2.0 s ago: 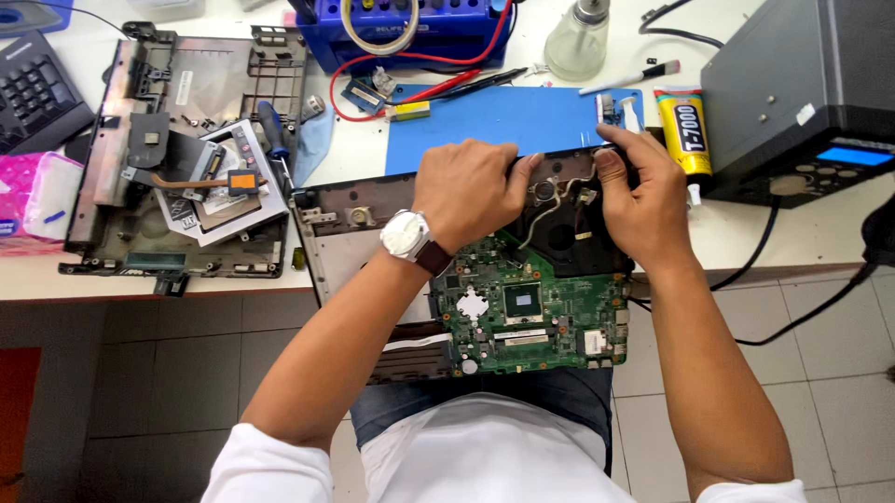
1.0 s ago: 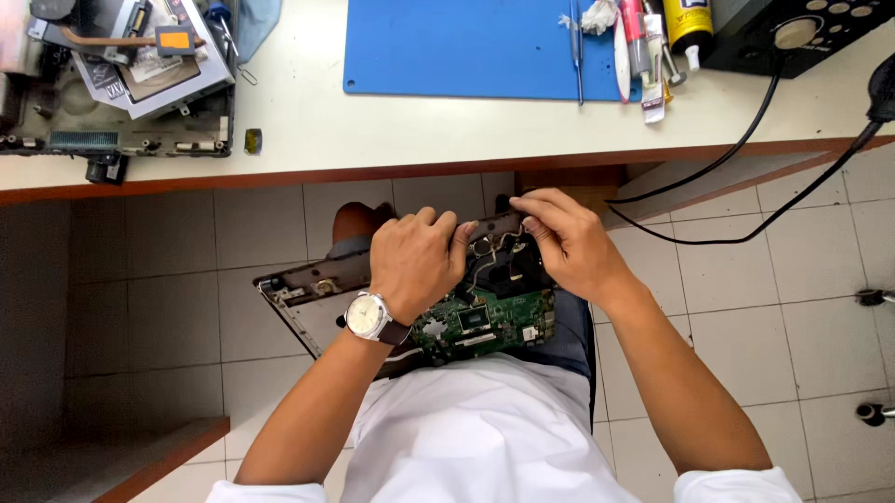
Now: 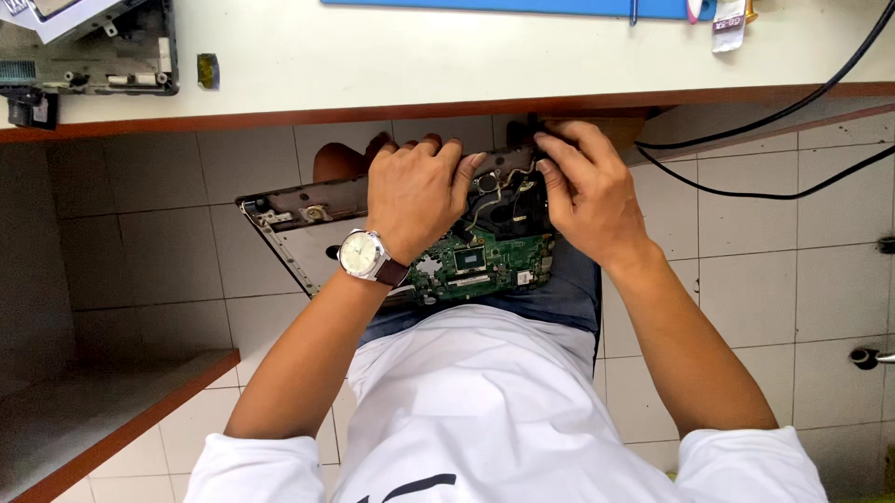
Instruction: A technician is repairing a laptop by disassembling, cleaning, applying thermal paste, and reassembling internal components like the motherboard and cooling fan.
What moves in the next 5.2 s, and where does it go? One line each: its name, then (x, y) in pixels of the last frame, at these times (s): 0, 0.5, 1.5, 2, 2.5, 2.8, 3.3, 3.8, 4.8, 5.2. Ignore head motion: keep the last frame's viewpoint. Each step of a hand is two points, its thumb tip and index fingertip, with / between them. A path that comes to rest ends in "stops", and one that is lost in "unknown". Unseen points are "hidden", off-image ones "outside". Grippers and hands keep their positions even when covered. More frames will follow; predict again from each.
small connector board on a thin cable: hidden hidden (543, 196) (542, 192) (552, 193) (548, 194) (547, 194) (528, 171) hidden hidden
left hand: (480, 155)/(454, 166) (486, 175)/(481, 154) (511, 216)/(508, 179) (503, 206)/(505, 178) (503, 199)/(514, 148) (502, 200)/(505, 147) (499, 197)/(502, 144) (494, 187)/(501, 141) (497, 195)/(504, 149) (498, 198)/(505, 148)
right hand: (545, 158)/(536, 140) (554, 168)/(551, 143) (537, 208)/(539, 203) (531, 201)/(535, 193) (536, 202)/(543, 202) (531, 206)/(538, 205) (532, 208)/(538, 207) (539, 178)/(528, 181) stops

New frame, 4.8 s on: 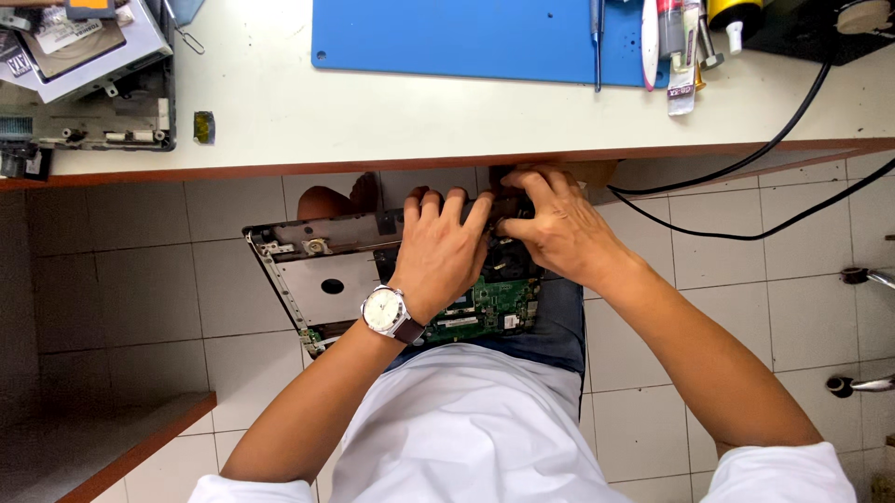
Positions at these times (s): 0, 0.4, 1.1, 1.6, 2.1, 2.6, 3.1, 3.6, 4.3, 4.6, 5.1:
open laptop chassis with green motherboard: (403, 277) (404, 276) (402, 279) (399, 283) (392, 271) (381, 254) (384, 275) (395, 310) stops
tiny dark screw: hidden hidden hidden (527, 206) (525, 158) (512, 121) (520, 123) stops
left hand: (480, 238)/(486, 195) (481, 240)/(488, 194) (482, 246)/(504, 196) (482, 248)/(505, 197) (479, 234)/(508, 174) (484, 215)/(488, 139) (480, 232)/(484, 171) (478, 270)/(484, 246) (499, 283)/(487, 281) (494, 277)/(482, 279) (493, 272)/(482, 274)
right hand: (522, 226)/(510, 232) (519, 222)/(511, 230) (521, 210)/(519, 214) (539, 199)/(535, 203) (528, 159)/(526, 158) (519, 122)/(516, 121) (551, 175)/(544, 164) (545, 241)/(541, 212) (538, 243)/(528, 230) (540, 241)/(528, 224) (541, 244)/(526, 222)

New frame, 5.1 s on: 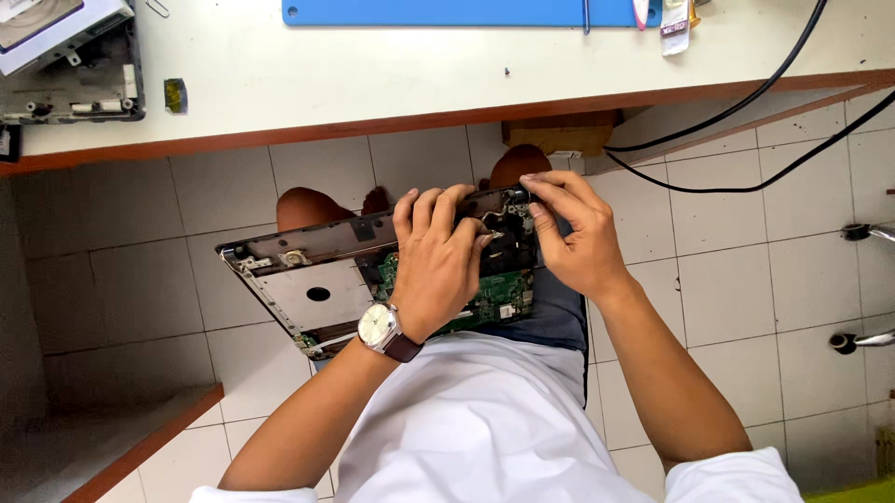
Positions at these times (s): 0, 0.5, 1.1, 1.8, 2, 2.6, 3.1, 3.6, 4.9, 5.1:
small connector board on a thin cable: hidden (491, 233) (492, 233) (493, 234) (494, 235) (495, 233) (506, 228) (506, 239) (518, 243) (519, 243)
left hand: (487, 233)/(477, 237) (487, 232)/(473, 235) (482, 229)/(474, 231) (481, 233)/(475, 232) (482, 233)/(476, 232) (475, 229)/(476, 223) (475, 232)/(475, 220) (491, 242)/(479, 234) (496, 262)/(482, 250) (499, 258)/(490, 241)
right hand: (535, 201)/(519, 178) (502, 249)/(507, 226) (507, 235)/(504, 227) (510, 233)/(506, 227) (508, 236)/(506, 231) (507, 236)/(509, 229) (512, 235)/(516, 231) (519, 238)/(521, 239) (532, 241)/(529, 242) (532, 240)/(530, 241)

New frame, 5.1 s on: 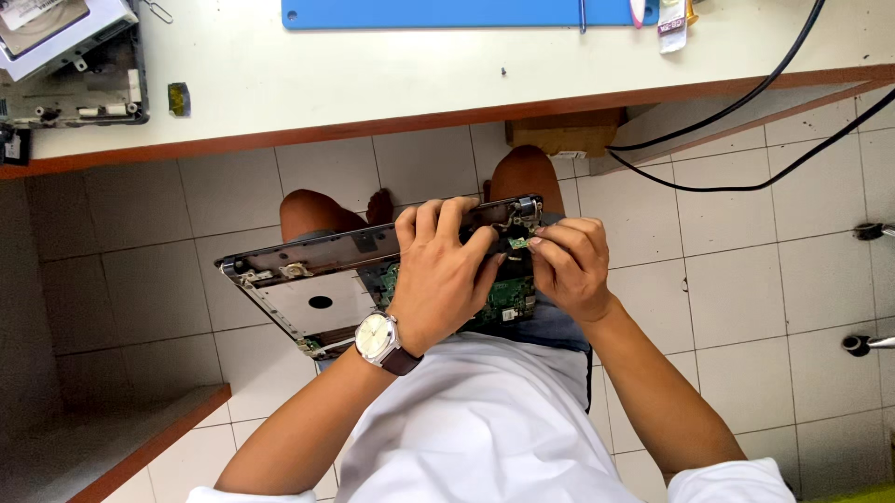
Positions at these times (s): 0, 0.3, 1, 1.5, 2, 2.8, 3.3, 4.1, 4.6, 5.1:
small connector board on a thin cable: (517, 243) (517, 243) (517, 252) (517, 243) (517, 233) (519, 224) (519, 222) (509, 224) (498, 213) (500, 213)
left hand: (497, 258)/(488, 241) (499, 257)/(488, 241) (491, 254)/(483, 237) (486, 253)/(481, 237) (499, 247)/(494, 236) (507, 230)/(484, 222) (505, 229)/(483, 222) (495, 214)/(480, 191) (458, 198)/(454, 195) (494, 210)/(464, 185)
right hand: (531, 240)/(528, 241) (533, 240)/(527, 243) (535, 248)/(526, 252) (534, 241)/(529, 244) (531, 234)/(530, 232) (523, 224)/(538, 215) (520, 230)/(519, 225) (516, 225)/(520, 222) (502, 218)/(506, 215) (503, 219)/(506, 213)

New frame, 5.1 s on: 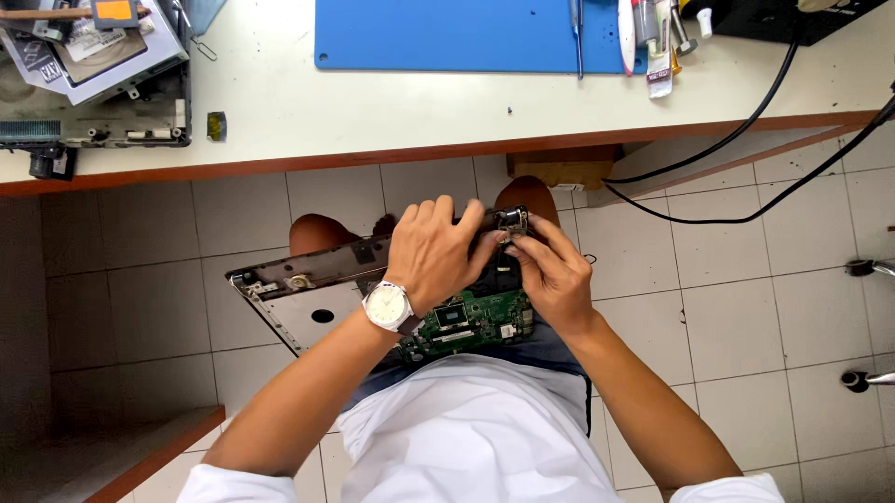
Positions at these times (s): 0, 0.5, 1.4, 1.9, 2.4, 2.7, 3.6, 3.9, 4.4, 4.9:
open laptop chassis with green motherboard: (392, 293) (373, 301) (330, 196) (363, 128) (361, 126) (388, 116) (439, 72) (438, 80) (432, 85) (431, 78)
small connector board on a thin cable: (503, 238) (496, 218) (482, 74) outside outside outside outside outside stops
left hand: (498, 235)/(471, 211) (486, 214)/(448, 185) (471, 71)/(418, 75) outside outside outside outside outside outside outside
right hand: (507, 243)/(509, 237) (499, 221)/(501, 213) (516, 70)/(524, 70) outside outside (580, 3)/outside (621, 0)/outside outside outside outside

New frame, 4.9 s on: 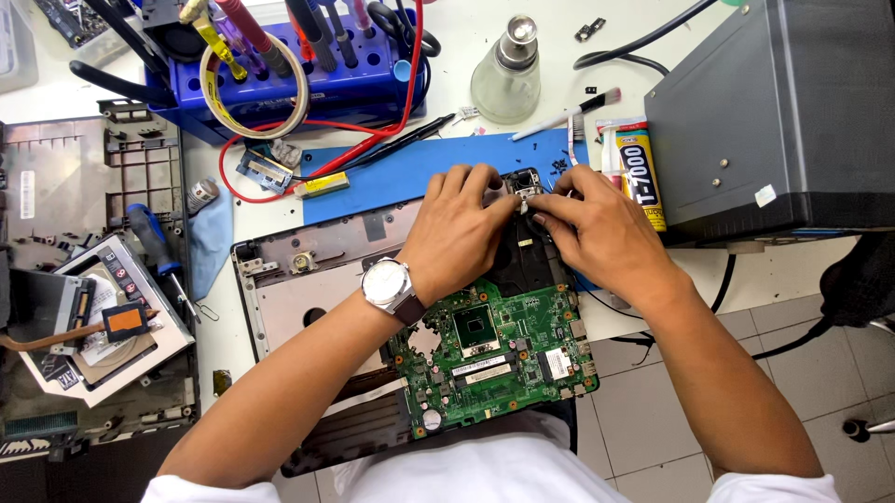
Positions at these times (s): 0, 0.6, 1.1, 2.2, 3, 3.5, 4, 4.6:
small connector board on a thin cable: (523, 205) (518, 209) (515, 209) (518, 208) (506, 215) hidden hidden hidden
left hand: (500, 219)/(508, 208) (502, 223)/(500, 216) (490, 219)/(491, 218) (499, 238)/(505, 225) (467, 228)/(481, 217) (476, 265)/(459, 241) (401, 294)/(380, 294) (401, 330)/(361, 272)
right hand: (541, 215)/(534, 207) (539, 213)/(534, 210) (544, 217)/(533, 214) (539, 212)/(528, 207) (514, 234)/(521, 201) (519, 239)/(521, 196) (451, 287)/(439, 231) (446, 384)/(402, 277)

